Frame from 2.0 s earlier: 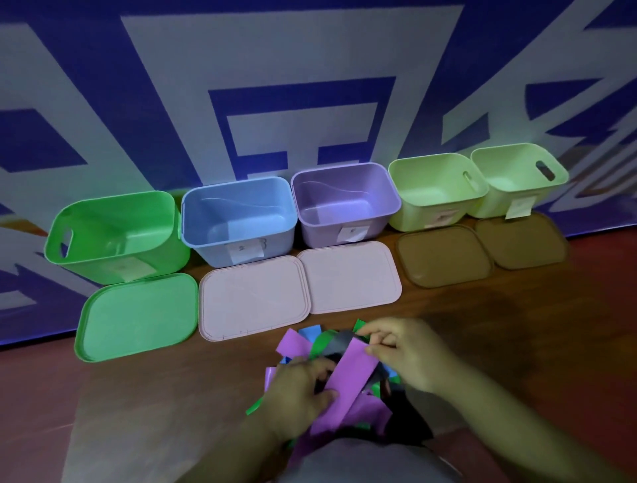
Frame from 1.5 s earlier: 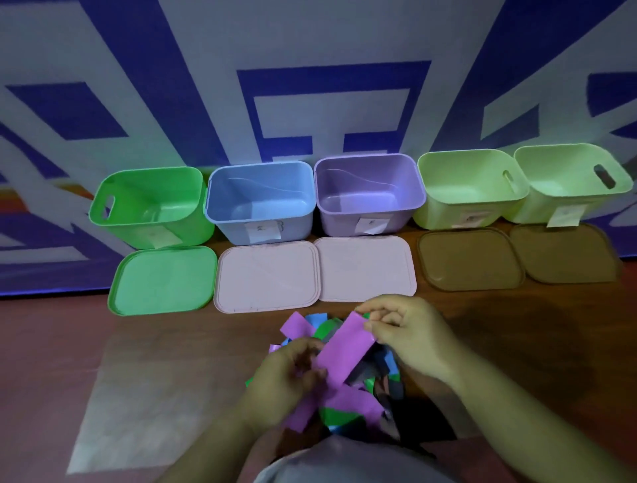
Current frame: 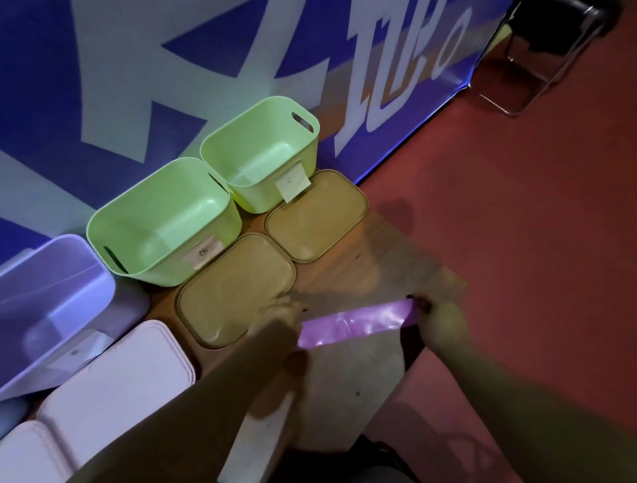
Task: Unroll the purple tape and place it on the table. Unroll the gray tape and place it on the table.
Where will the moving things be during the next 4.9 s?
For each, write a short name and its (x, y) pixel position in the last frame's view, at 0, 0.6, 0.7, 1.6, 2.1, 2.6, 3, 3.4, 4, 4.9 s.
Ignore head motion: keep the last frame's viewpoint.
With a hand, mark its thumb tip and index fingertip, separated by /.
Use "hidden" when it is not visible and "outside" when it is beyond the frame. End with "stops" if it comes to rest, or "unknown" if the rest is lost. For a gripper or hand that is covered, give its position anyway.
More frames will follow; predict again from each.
purple tape strip: (356, 323) (344, 342) (344, 342) (344, 342) (344, 342) (344, 342) (344, 342) (344, 342) hidden hidden
purple tape strip: outside outside outside outside outside outside outside (286, 388) (353, 322) (352, 313)
left hand: (301, 323)/(305, 301) (213, 457)/(204, 405) outside/(162, 448) outside outside outside outside (198, 448)/(201, 437) (291, 336)/(294, 321) outside/(155, 456)
right hand: (421, 311)/(412, 300) (307, 409)/(304, 382) (268, 440)/(263, 403) outside outside outside outside (353, 354)/(344, 351) (423, 308)/(420, 304) (254, 431)/(253, 393)

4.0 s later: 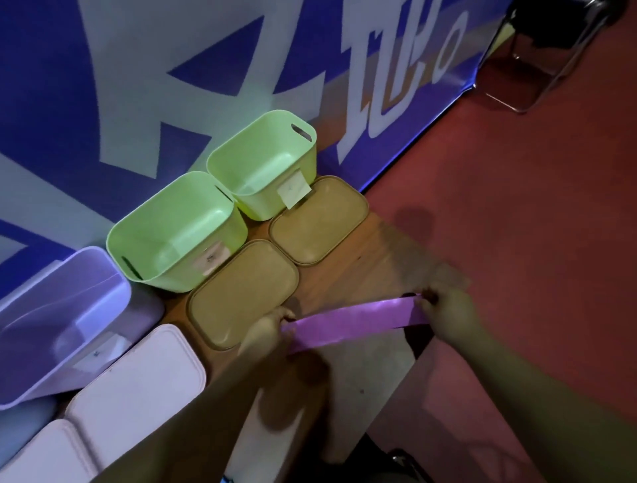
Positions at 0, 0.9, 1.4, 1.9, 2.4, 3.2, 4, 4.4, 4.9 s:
left hand: (293, 335)/(296, 320) outside/(168, 448) outside outside outside outside outside outside outside
right hand: (423, 305)/(420, 301) (259, 425)/(258, 389) outside outside outside outside outside outside outside

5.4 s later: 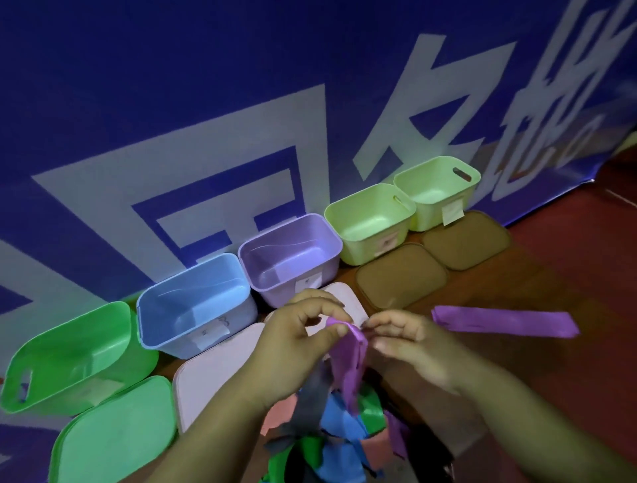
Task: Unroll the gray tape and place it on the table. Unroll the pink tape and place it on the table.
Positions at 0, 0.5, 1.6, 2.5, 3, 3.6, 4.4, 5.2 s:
purple tape strip: (348, 359) (421, 291) (497, 315) (492, 314) stops
gray tape strip: (312, 400) (312, 400) (312, 400) (336, 351) (289, 390) (266, 388) outside outside
tangled bunch of colored tapes: (333, 433) (333, 433) hidden (340, 440) (337, 440) (326, 455) (326, 455) (334, 435)
left hand: (344, 326)/(351, 323) (423, 246)/(426, 243) (473, 293)/(461, 283) (330, 417)/(311, 391) (304, 431)/(306, 399) (259, 407)/(268, 395) outside outside
right hand: (371, 350)/(364, 331) (448, 311)/(443, 284) (542, 298)/(537, 285) (388, 387)/(376, 354) (339, 407)/(325, 367) (305, 397)/(267, 372) outside outside/(278, 464)

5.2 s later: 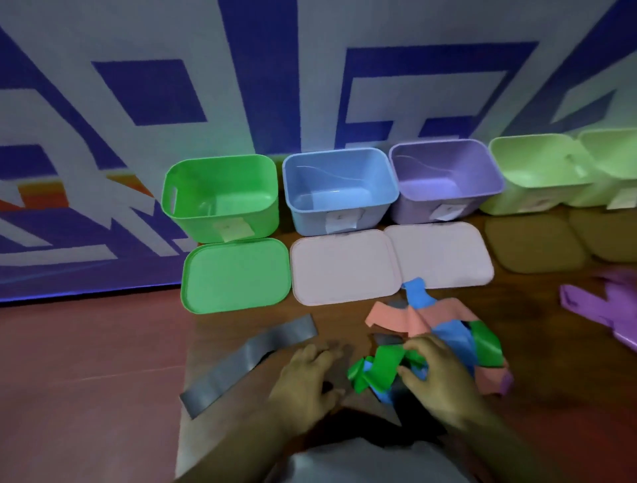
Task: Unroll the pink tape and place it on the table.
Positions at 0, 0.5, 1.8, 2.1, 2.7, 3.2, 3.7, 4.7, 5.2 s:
gray tape strip: (403, 398) (406, 390) (376, 309) (310, 334) (285, 331) (269, 334) stops
pink tape strip: (428, 316) (428, 316) (428, 316) (428, 316) (428, 316) (431, 315) (463, 313) (467, 295) (472, 317)
tangled bunch of colored tapes: (433, 354) (436, 355) (423, 365) (416, 355) stops
left hand: (341, 392)/(344, 346) (387, 405)/(398, 361) (374, 314)/(389, 310) (305, 337)/(311, 318) (282, 348)/(275, 313) (360, 347)/(352, 309) (445, 328)/(428, 301) (430, 283)/(437, 276) (428, 298)/(434, 295)
right hand: (401, 374)/(402, 354) (421, 426)/(420, 401) (442, 324)/(440, 311) (396, 337)/(391, 323) (358, 345)/(355, 321) (426, 333)/(425, 309) (474, 319)/(457, 302) (489, 316)/(471, 288) (514, 333)/(504, 315)

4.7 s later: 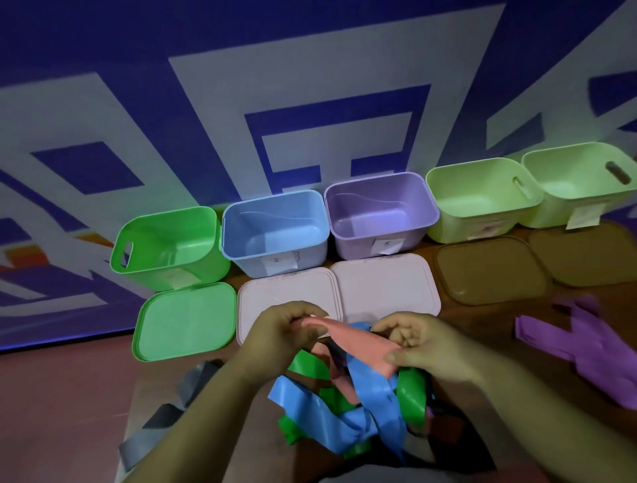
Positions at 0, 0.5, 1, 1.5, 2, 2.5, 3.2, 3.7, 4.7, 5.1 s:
pink tape strip: (358, 343) (381, 362) (502, 376) (483, 363) stops
pink tape strip: (445, 428) (445, 428) (445, 428) (445, 428) (443, 419) (409, 392) (396, 342) (481, 331) (534, 358) (509, 351)
left hand: (322, 331)/(326, 324) (334, 344)/(338, 341) (474, 352)/(478, 332) (443, 376)/(444, 363) (428, 414)/(424, 391) (398, 400)/(404, 367) (390, 346)/(394, 334) (412, 352)/(424, 328) (491, 329)/(489, 305) (419, 346)/(416, 325)
right hand: (386, 362)/(374, 332) (416, 380)/(403, 361) (552, 400)/(547, 388) (482, 411)/(476, 392) (464, 426)/(461, 419) (431, 388)/(432, 394) (411, 290)/(400, 280) (563, 294)/(560, 288) (594, 407)/(581, 398) (500, 371)/(491, 350)

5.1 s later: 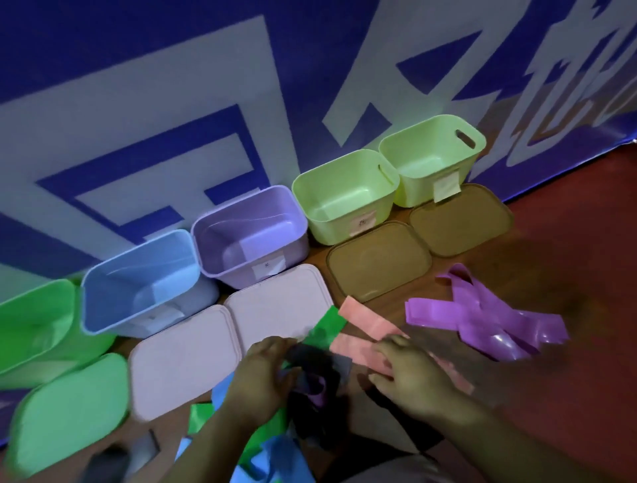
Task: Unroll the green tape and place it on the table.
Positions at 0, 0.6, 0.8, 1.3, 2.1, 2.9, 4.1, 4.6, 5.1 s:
green tape strip: (265, 435) (265, 435) (254, 433) (261, 430) (232, 361) (187, 432) outside outside outside
left hand: (297, 371)/(296, 347) (189, 456)/(190, 421) (196, 459)/(203, 423) (214, 436)/(221, 434) (170, 333)/(172, 332) (63, 463)/(61, 456) outside outside (184, 446)/(184, 405)
right hand: (373, 373)/(371, 350) (254, 427)/(247, 403) (244, 437)/(230, 408) (265, 422)/(246, 401) (258, 370)/(244, 349) (201, 412)/(178, 415) outside (200, 477)/(199, 456) (218, 437)/(223, 411)

